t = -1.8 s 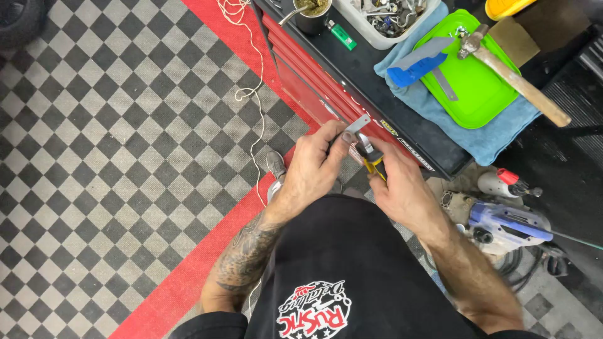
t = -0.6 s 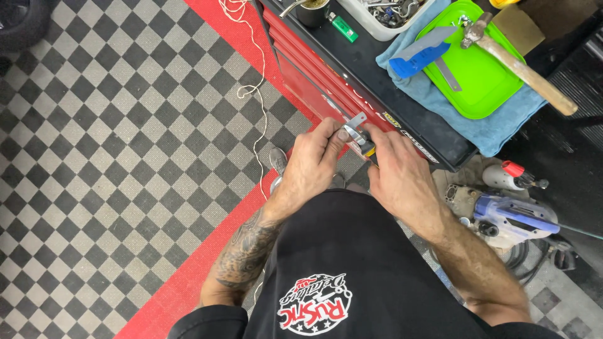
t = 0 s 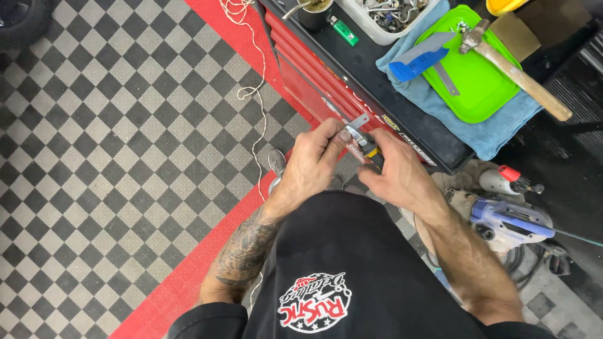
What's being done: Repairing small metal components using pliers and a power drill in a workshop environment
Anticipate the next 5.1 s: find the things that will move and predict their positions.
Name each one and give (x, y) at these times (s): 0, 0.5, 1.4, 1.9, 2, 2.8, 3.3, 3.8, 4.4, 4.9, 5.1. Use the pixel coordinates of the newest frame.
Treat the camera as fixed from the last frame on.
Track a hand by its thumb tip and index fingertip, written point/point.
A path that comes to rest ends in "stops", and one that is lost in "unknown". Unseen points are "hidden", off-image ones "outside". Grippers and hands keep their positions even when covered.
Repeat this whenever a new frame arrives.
yellow and black cutting pliers: (369, 149) (359, 134) (354, 143) (360, 159) (357, 158) (365, 136) (382, 133) (451, 114) (420, 137) (460, 140) (486, 146)
thin metal strip: (355, 125) (344, 118) (337, 127) (346, 139) (342, 142) (348, 119) (364, 123) (367, 114) (381, 121) (432, 144) (466, 142)
left hand: (346, 132)/(348, 142) (336, 124)/(344, 132) (333, 135)/(338, 147) (343, 148)/(340, 159) (340, 149)/(336, 159) (345, 131)/(345, 144) (367, 130)/(363, 146) (368, 118)/(367, 128) (374, 130)/(384, 123) (430, 140)/(434, 139) (471, 134)/(480, 126)
right hand: (358, 166)/(359, 140) (356, 145)/(362, 137) (353, 152)/(353, 144) (360, 189)/(361, 187) (356, 187)/(356, 188) (362, 151)/(371, 134) (391, 152)/(396, 135) (430, 122)/(433, 125) (408, 155)/(406, 144) (436, 140)/(438, 139) (457, 142)/(459, 148)

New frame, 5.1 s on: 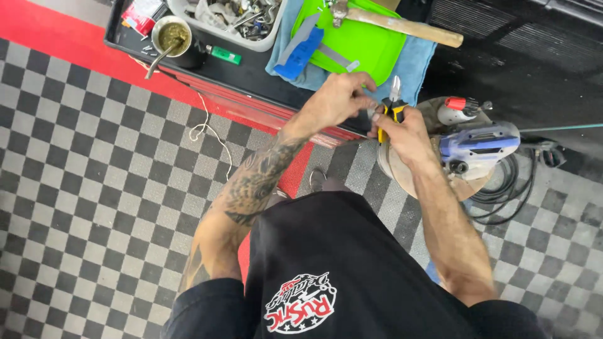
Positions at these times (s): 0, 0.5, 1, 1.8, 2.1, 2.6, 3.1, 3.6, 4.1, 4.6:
yellow and black cutting pliers: (393, 106) (407, 104) (404, 95) (384, 103) (380, 101) (352, 117) (362, 141) (340, 150) (344, 153) (347, 150)
thin metal strip: (373, 111) (385, 100) (379, 96) (359, 108) (351, 109) (330, 121) (325, 148) (314, 152) (318, 166) (320, 161)
small metal tab with hole: (353, 66) (364, 74) (379, 85) (358, 100) (348, 100) (341, 119) (331, 150) (317, 153) (321, 169) (321, 162)
left hand: (372, 103)/(376, 92) (348, 64)/(351, 56) (374, 90)/(381, 77) (356, 101)/(361, 89) (346, 103)/(350, 92) (331, 126)/(336, 120) (317, 153)/(321, 145) (307, 158)/(308, 151) (312, 172)/(314, 160) (315, 166)/(315, 154)
right hand: (366, 114)/(372, 117) (387, 108)/(388, 110) (376, 98)/(378, 97) (357, 112)/(359, 112) (354, 111)/(355, 104) (348, 126)/(354, 116) (341, 141)/(339, 133) (316, 154)/(320, 130) (319, 159)/(323, 129) (323, 151)/(326, 134)

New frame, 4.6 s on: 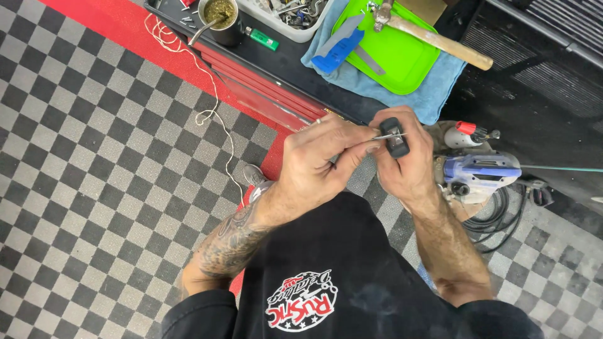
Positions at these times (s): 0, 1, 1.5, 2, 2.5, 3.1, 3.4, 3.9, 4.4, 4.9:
yellow and black cutting pliers: (395, 137) (404, 141) (398, 136) (391, 133) (380, 128) (355, 116) (345, 105) (340, 105) (336, 109) (337, 131)
thin metal strip: (383, 137) (386, 153) (381, 139) (371, 129) (362, 116) (337, 107) (326, 102) (323, 98) (317, 103) (317, 113)
small metal tab with hole: (393, 135) (398, 150) (391, 135) hidden hidden hidden hidden hidden hidden hidden
left hand: (376, 142)/(380, 129) (376, 157)/(381, 154) (372, 143)/(377, 137) (363, 132)/(368, 124) (357, 126)/(360, 123) (337, 107)/(341, 100) (328, 104)/(332, 101) (322, 100)/(327, 98) (316, 108)/(323, 112) (316, 113)/(322, 117)
right hand: (372, 135)/(375, 119) (382, 123)/(388, 116) (377, 127)/(381, 116) (374, 132)/(381, 126) (351, 145)/(365, 140) (337, 122)/(352, 123) (344, 122)/(350, 113) (328, 124)/(339, 117) (338, 120)/(350, 113) (325, 151)/(328, 153)

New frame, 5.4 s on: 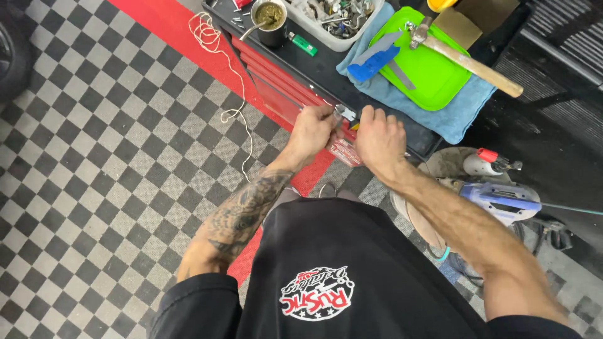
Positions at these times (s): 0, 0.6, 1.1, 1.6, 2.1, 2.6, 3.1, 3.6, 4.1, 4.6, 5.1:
yellow and black cutting pliers: (352, 120) (355, 133) (408, 120) (402, 123) (388, 112) (390, 121) (396, 133) (388, 150) (377, 129) (386, 122) (387, 145)
thin metal strip: (337, 112) (337, 120) (395, 103) (398, 108) (376, 105) (382, 107) (386, 113) (378, 129) (367, 114) (374, 110) (377, 122)
left hand: (338, 117)/(345, 122) (339, 124)/(341, 128) (379, 100)/(383, 98) (402, 107)/(401, 105) (382, 106)/(382, 109) (385, 114)/(390, 114) (389, 118)/(388, 123) (382, 136)/(378, 142) (372, 115)/(365, 127) (377, 114)/(375, 121) (381, 125)/(378, 127)
right hand: (366, 126)/(369, 117) (341, 150)/(345, 153) (392, 131)/(396, 136) (392, 125)/(397, 126) (409, 115)/(410, 111) (387, 136)/(397, 129) (380, 144)/(388, 145) (379, 173)/(383, 180) (373, 137)/(379, 130) (380, 138)/(385, 131) (384, 165)/(383, 168)

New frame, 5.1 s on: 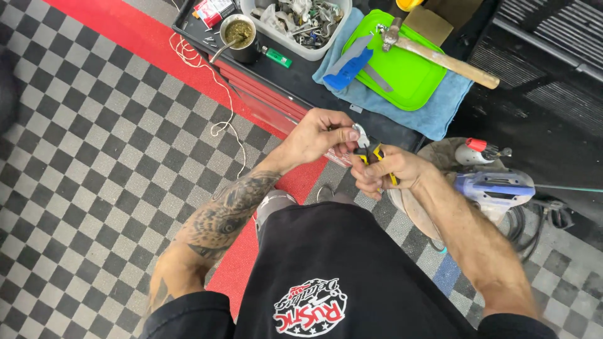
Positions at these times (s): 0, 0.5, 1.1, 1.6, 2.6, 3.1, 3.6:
yellow and black cutting pliers: (367, 152) (365, 121) (392, 143) (394, 142) (406, 77) (404, 67) (404, 67)
thin metal strip: (354, 131) (350, 113) hidden hidden hidden hidden hidden
small metal tab with hole: hidden hidden hidden (390, 125) (354, 107) (353, 110) hidden
left hand: (358, 134)/(356, 135) (355, 120)/(358, 124) (366, 130)/(366, 136) (372, 114)/(375, 108) (306, 24)/(317, 12) (261, 124)/(267, 122) (269, 109)/(274, 107)
right hand: (365, 174)/(365, 176) (382, 134)/(383, 121) (376, 167)/(374, 167) (391, 151)/(396, 148) (390, 81)/(407, 69) (351, 115)/(354, 105) (349, 114)/(350, 110)

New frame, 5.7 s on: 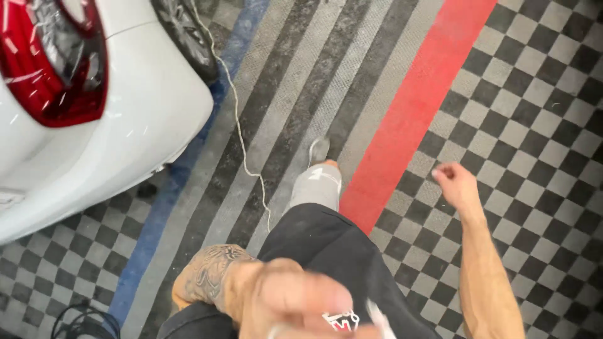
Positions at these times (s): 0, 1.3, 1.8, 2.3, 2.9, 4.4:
right hand: (435, 176)/(437, 176) outside outside outside outside outside

